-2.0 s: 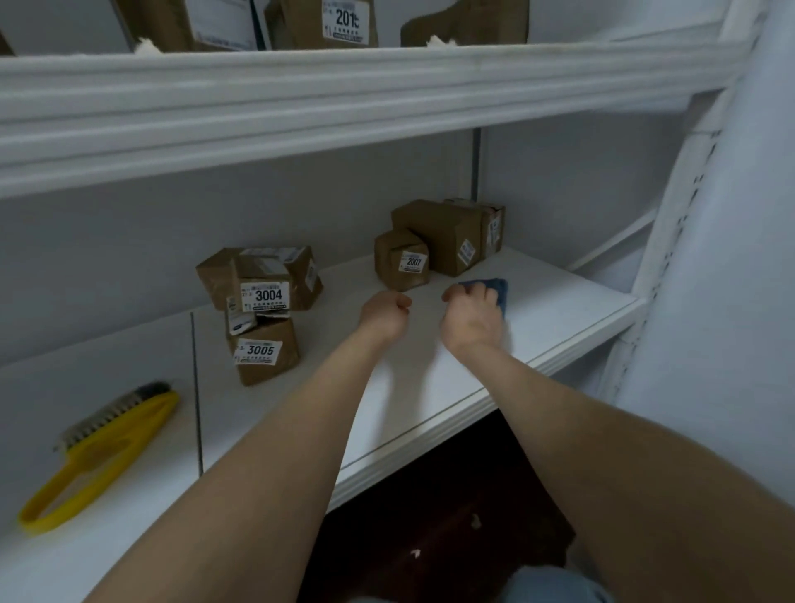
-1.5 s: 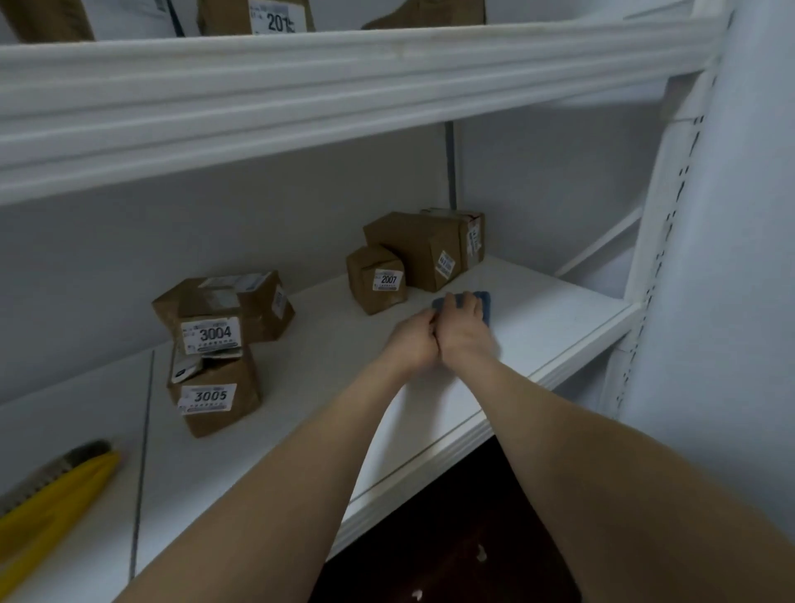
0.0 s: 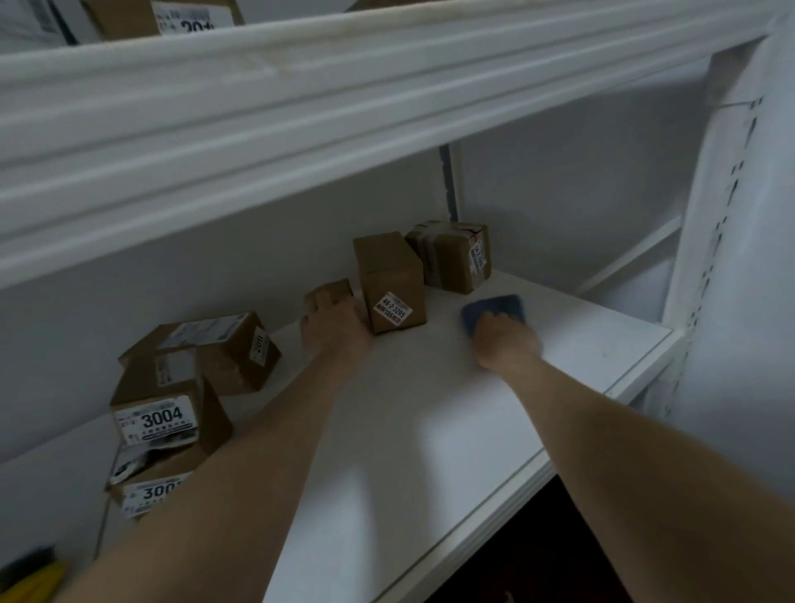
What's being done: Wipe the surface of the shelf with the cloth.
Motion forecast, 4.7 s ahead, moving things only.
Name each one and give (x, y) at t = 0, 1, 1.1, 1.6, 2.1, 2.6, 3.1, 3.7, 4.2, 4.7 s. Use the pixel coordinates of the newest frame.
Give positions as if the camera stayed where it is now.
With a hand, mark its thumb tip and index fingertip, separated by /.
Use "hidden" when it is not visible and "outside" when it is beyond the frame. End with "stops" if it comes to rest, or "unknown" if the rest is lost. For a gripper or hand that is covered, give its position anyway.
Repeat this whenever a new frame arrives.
blue cloth: (493, 313) (493, 319) (520, 313) (565, 325) (447, 345) (550, 355) (560, 357) stops
small cardboard box labeled 2007: (329, 305) (335, 321) stops
left hand: (355, 321)/(352, 303) (456, 336)/(461, 324) (496, 344)/(495, 330) (463, 338)/(465, 323) (415, 342)/(426, 336) (539, 360)/(550, 349) (548, 364)/(559, 345) (550, 369)/(556, 344) stops
right hand: (487, 331)/(490, 323) (472, 335)/(483, 320) (496, 332)/(509, 317) (529, 343)/(545, 322) (420, 367)/(425, 344) (614, 335)/(621, 321) (629, 349)/(610, 341) (639, 350)/(610, 344) (632, 350)/(613, 342) (635, 346)/(616, 334)

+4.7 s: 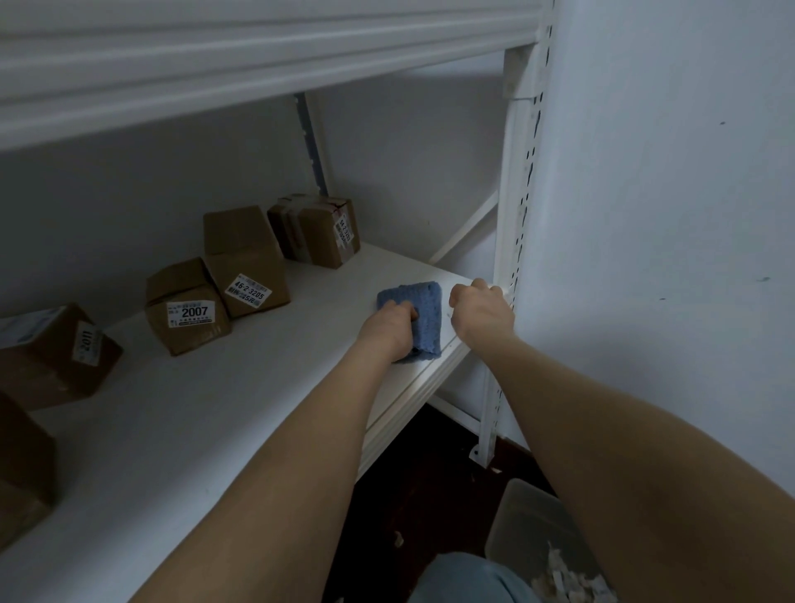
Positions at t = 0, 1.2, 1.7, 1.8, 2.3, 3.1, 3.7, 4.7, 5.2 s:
left hand: (408, 336)/(410, 309) (409, 339)/(409, 309) (409, 340)/(409, 309) (408, 339)/(408, 308) (410, 340)/(411, 310) (410, 339)/(410, 311) (410, 341)/(409, 310) (528, 495)/(525, 490) (522, 520)/(515, 531)
right hand: (471, 305)/(458, 296) (469, 306)/(455, 297) (466, 303)/(465, 293) (465, 303)/(463, 292) (458, 300)/(463, 299) (457, 305)/(461, 302) (471, 298)/(464, 302) (547, 483)/(556, 478) (517, 527)/(522, 522)

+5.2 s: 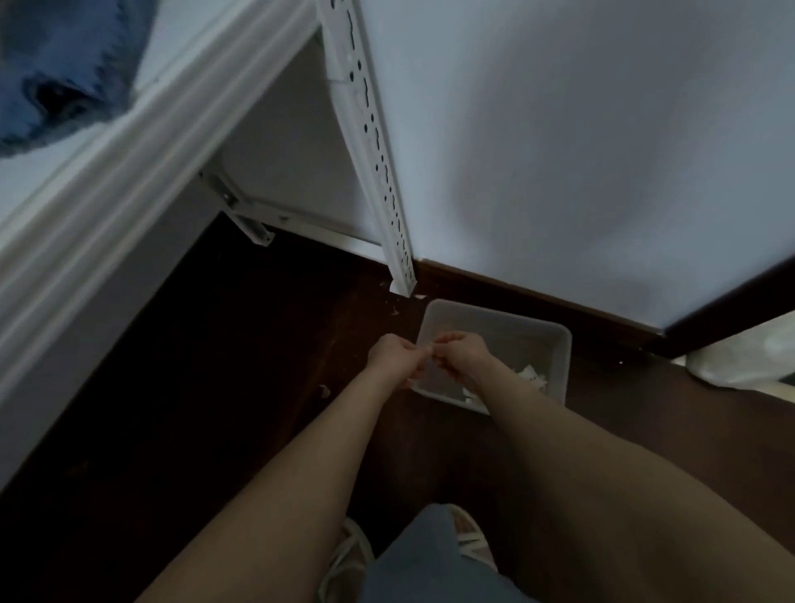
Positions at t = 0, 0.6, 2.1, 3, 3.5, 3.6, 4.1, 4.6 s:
blue cloth: (65, 68) (65, 68) (65, 68) outside outside outside outside outside
left hand: (430, 346)/(425, 359) (403, 381)/(397, 377) (323, 255)/(350, 241) outside outside outside outside outside
right hand: (428, 354)/(432, 347) (420, 377)/(427, 377) (375, 222)/(368, 214) (73, 16)/outside outside outside outside outside

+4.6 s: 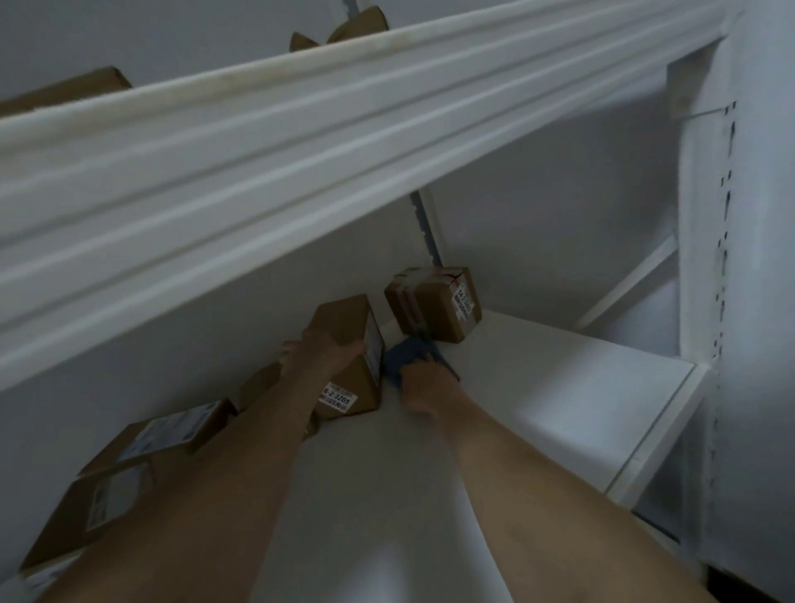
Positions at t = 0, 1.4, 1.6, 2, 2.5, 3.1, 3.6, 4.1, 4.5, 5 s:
blue cloth: (415, 359) (518, 376) (479, 417) (492, 459) (456, 470) (375, 448) (365, 423) (364, 428) (375, 491) (404, 498)
small cardboard box labeled 2007: (260, 388) (260, 388) (260, 388) (260, 388) (260, 388) (278, 417) (298, 408) (310, 408) (348, 413) (512, 397)
long cardboard box labeled 48-2-3205: (347, 354) (403, 341) (401, 339) (398, 332) stops
left hand: (365, 341)/(310, 324) (390, 351)/(363, 344) (375, 360)/(335, 343) (444, 446)/(451, 444) (317, 522)/(328, 498) (292, 432)/(221, 412) (311, 412)/(242, 397) (315, 400)/(252, 395) (351, 389)/(286, 394) (526, 401)/(466, 359)
right hand: (405, 383)/(407, 369) (515, 386)/(527, 371) (473, 419)/(484, 393) (498, 470)/(506, 444) (460, 498)/(461, 463) (378, 455)/(382, 438) (364, 438)/(368, 436) (370, 444)/(370, 434) (353, 497)/(378, 478) unknown

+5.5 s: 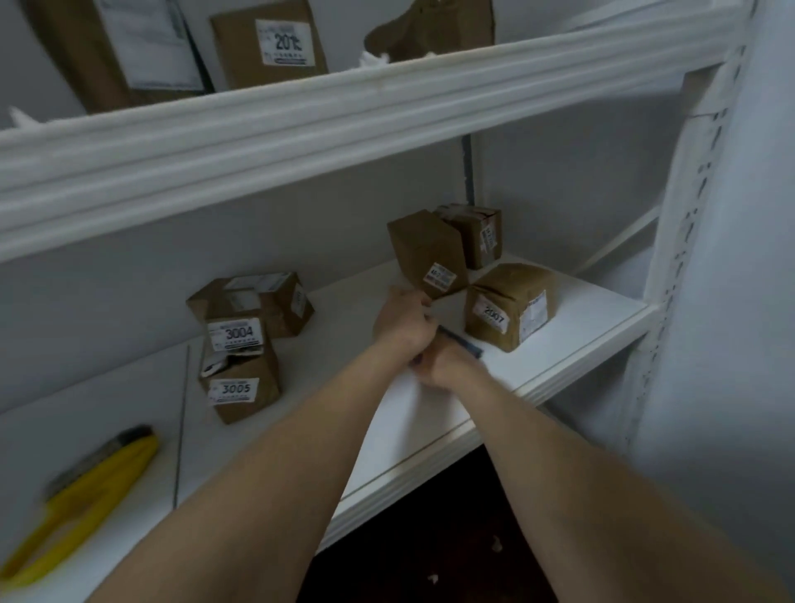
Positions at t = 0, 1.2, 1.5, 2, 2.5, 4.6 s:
blue cloth: (452, 341) (299, 391) stops
stack of two boxes labeled 3004 and 3005: (240, 357) (238, 355) (160, 347) outside outside outside
long cardboard box labeled 2011: (257, 301) (257, 301) (257, 301) (257, 301) (257, 301) (242, 305)
left hand: (430, 307)/(428, 296) (192, 329)/(214, 345) (103, 315)/(141, 338) outside outside (269, 315)/(271, 316)
right hand: (416, 351)/(431, 350) (212, 305)/(219, 327) (119, 306)/(121, 335) outside outside (265, 279)/(285, 282)

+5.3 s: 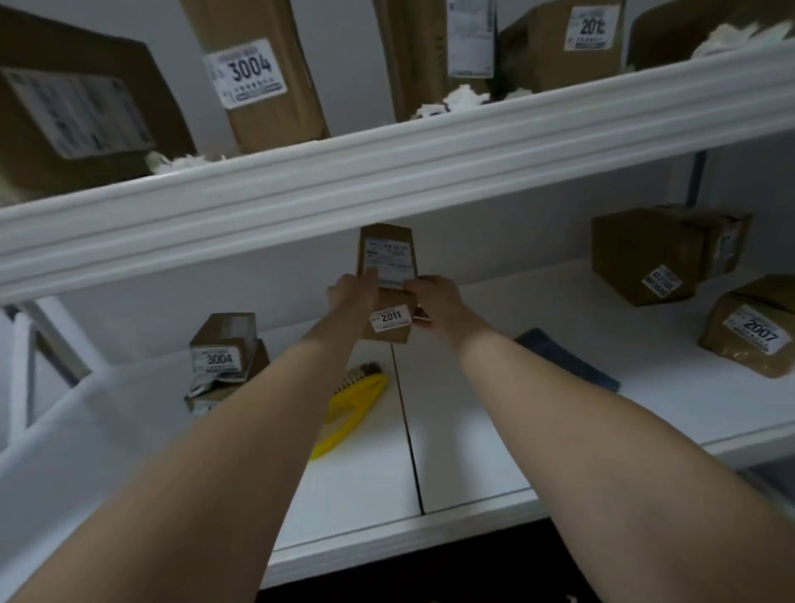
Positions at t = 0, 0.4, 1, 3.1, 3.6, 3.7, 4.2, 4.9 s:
blue cloth: (565, 361) (565, 361) (565, 361) (574, 297) (557, 283) (538, 283) (492, 303) (614, 376)
long cardboard box labeled 2011: (388, 281) (321, 305) (296, 336) (280, 348) stops
left hand: (368, 265)/(363, 285) (303, 306)/(297, 310) (340, 320)/(342, 311) (579, 310)/(577, 303) (535, 286)/(529, 280) (518, 285)/(515, 284) (482, 316)/(471, 314) (610, 390)/(601, 388)
right hand: (401, 287)/(404, 289) (318, 323)/(315, 322) (388, 330)/(383, 342) (603, 294)/(599, 292) (550, 296)/(552, 281) (536, 295)/(537, 281) (495, 325)/(493, 315) (648, 391)/(638, 368)

